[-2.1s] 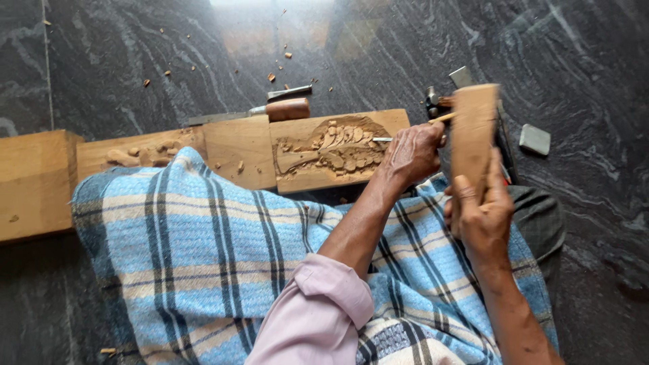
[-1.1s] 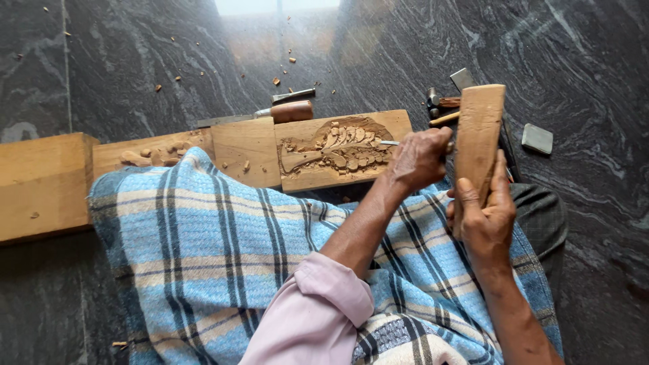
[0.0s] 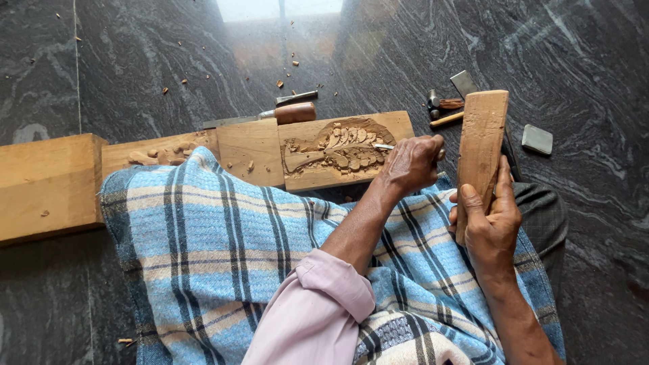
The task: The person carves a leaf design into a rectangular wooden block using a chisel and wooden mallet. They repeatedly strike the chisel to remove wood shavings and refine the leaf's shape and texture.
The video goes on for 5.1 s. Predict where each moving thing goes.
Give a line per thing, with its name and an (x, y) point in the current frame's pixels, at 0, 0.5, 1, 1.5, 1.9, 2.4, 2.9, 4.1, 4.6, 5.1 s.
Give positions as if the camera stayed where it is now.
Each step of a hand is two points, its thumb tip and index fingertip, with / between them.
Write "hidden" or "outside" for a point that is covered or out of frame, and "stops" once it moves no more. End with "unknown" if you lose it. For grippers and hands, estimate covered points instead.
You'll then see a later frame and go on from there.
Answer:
wooden block with leaf carving: (348, 150) (348, 150) (348, 150) (348, 150) (348, 150) (348, 150) (347, 160) (178, 60) (369, 66) (378, 193)
wooden bar mallet: (481, 164) (457, 175) (467, 169) (462, 171) (440, 148) (428, 157) (438, 155) stops
narrow wooden-handled carving chisel: (409, 150) (405, 150) (406, 152) (384, 117) (300, 47) (409, 136) (449, 138) (472, 131) (484, 139) (486, 140)
left hand: (432, 159)/(433, 158) (427, 159)/(429, 155) (433, 156)/(428, 157) (407, 112)/(398, 129) (323, 42)/(327, 41) (436, 138)/(434, 123) (334, 205)/(340, 119) (154, 34)/(149, 46) (348, 81)/(319, 50) (351, 205)/(348, 135)
right hand: (466, 187)/(500, 155) (446, 197)/(481, 163) (454, 193)/(486, 160) (448, 196)/(481, 164) (426, 157)/(436, 143) (405, 148)/(406, 143) (436, 143)/(424, 146) (458, 137)/(446, 139) (472, 138)/(459, 139) (473, 139)/(460, 139)

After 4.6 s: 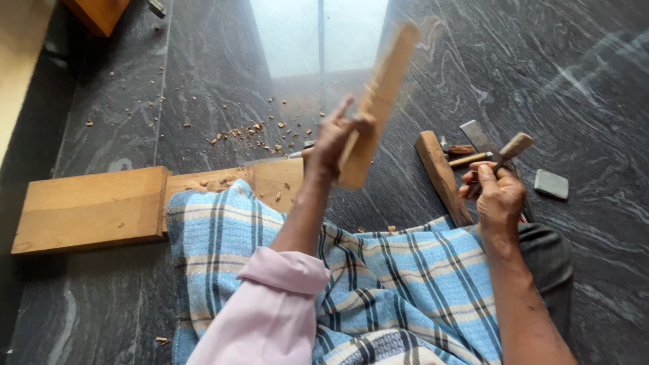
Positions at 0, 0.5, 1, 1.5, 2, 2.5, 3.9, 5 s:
wooden block with leaf carving: (377, 106) (389, 207) (364, 174) (373, 185) stops
narrow wooden-handled carving chisel: (496, 165) (498, 166) (495, 162) (494, 162) (499, 156) (497, 162) (429, 175) (398, 197)
left hand: (367, 119)/(348, 97) (374, 223)/(374, 164) (352, 208)/(367, 143) (359, 204)/(372, 167) (433, 232)/(413, 204) (422, 222)/(440, 193) (399, 212)/(338, 162) (380, 204)/(344, 166)
right hand: (484, 164)/(472, 166) (486, 165)/(474, 166) (481, 164)/(469, 166) (480, 162)/(469, 164) (485, 158)/(471, 160) (484, 161)/(472, 163) (424, 178)/(425, 165) (395, 197)/(391, 182)

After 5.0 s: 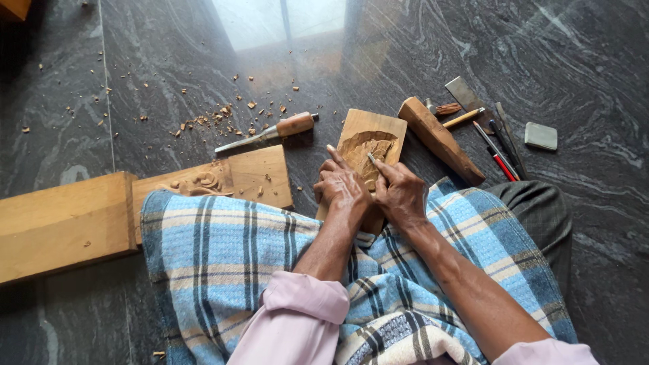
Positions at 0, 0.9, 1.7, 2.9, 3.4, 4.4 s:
narrow wooden-handled carving chisel: (385, 174) (379, 170) (380, 170) (384, 167) (385, 163) (377, 163)
right hand: (382, 174)/(377, 159) (373, 175)/(371, 158) (375, 172)/(372, 157) (379, 164)/(376, 154) (381, 160)/(378, 150) (378, 161)/(369, 146)

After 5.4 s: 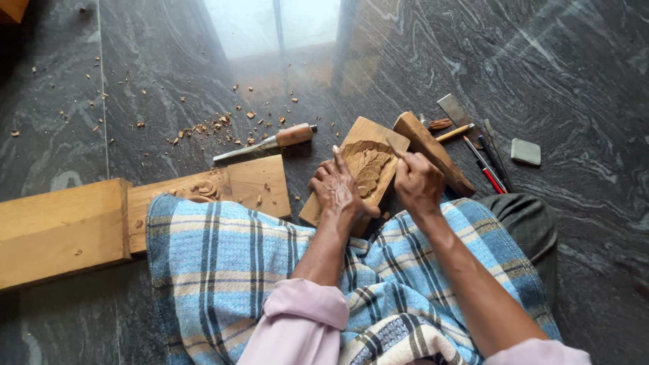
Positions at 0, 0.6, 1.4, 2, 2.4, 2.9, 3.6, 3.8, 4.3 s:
narrow wooden-handled carving chisel: (404, 160) (386, 173) (383, 177) (385, 176) (385, 176) (386, 176) (389, 174) (386, 175) (384, 171)
left hand: (379, 214)/(330, 152) (379, 196)/(329, 147) (364, 186)/(330, 148) (361, 184)/(332, 147) (363, 184)/(331, 147) (359, 181)/(331, 146) (369, 190)/(331, 144) (372, 199)/(330, 147) (372, 202)/(331, 149)
right hand: (404, 159)/(399, 154) (385, 172)/(378, 159) (378, 176)/(374, 164) (380, 172)/(375, 163) (379, 173)/(376, 163) (379, 174)/(375, 163) (382, 173)/(379, 160) (380, 177)/(378, 164) (382, 171)/(376, 161)

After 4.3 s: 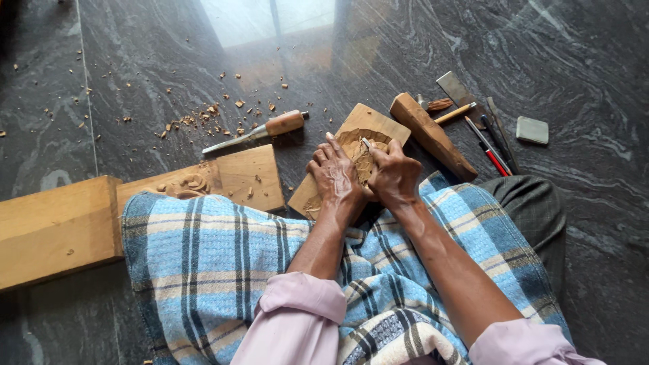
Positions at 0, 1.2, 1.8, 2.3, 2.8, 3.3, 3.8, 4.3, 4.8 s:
left hand: (370, 192)/(325, 138) (372, 205)/(329, 134) (372, 205)/(329, 133) (364, 193)/(327, 131) (372, 199)/(328, 129) (369, 195)/(328, 127) (356, 174)/(328, 128) (351, 170)/(327, 129) (357, 171)/(326, 131)

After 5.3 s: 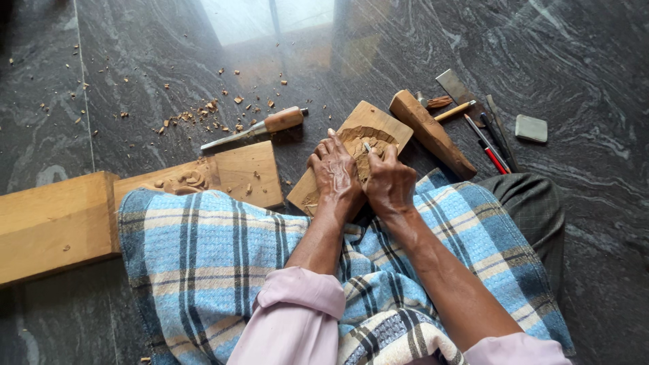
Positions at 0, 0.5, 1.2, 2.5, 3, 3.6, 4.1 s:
left hand: (350, 172)/(327, 129) (352, 163)/(329, 129) (364, 188)/(325, 130) (351, 175)/(331, 132) (355, 186)/(330, 131) stops
right hand: (374, 155)/(373, 153) (374, 156)/(369, 141) (380, 161)/(375, 153) (376, 169)/(374, 163) (377, 162)/(376, 163) (380, 159)/(376, 156) (382, 159)/(379, 166)

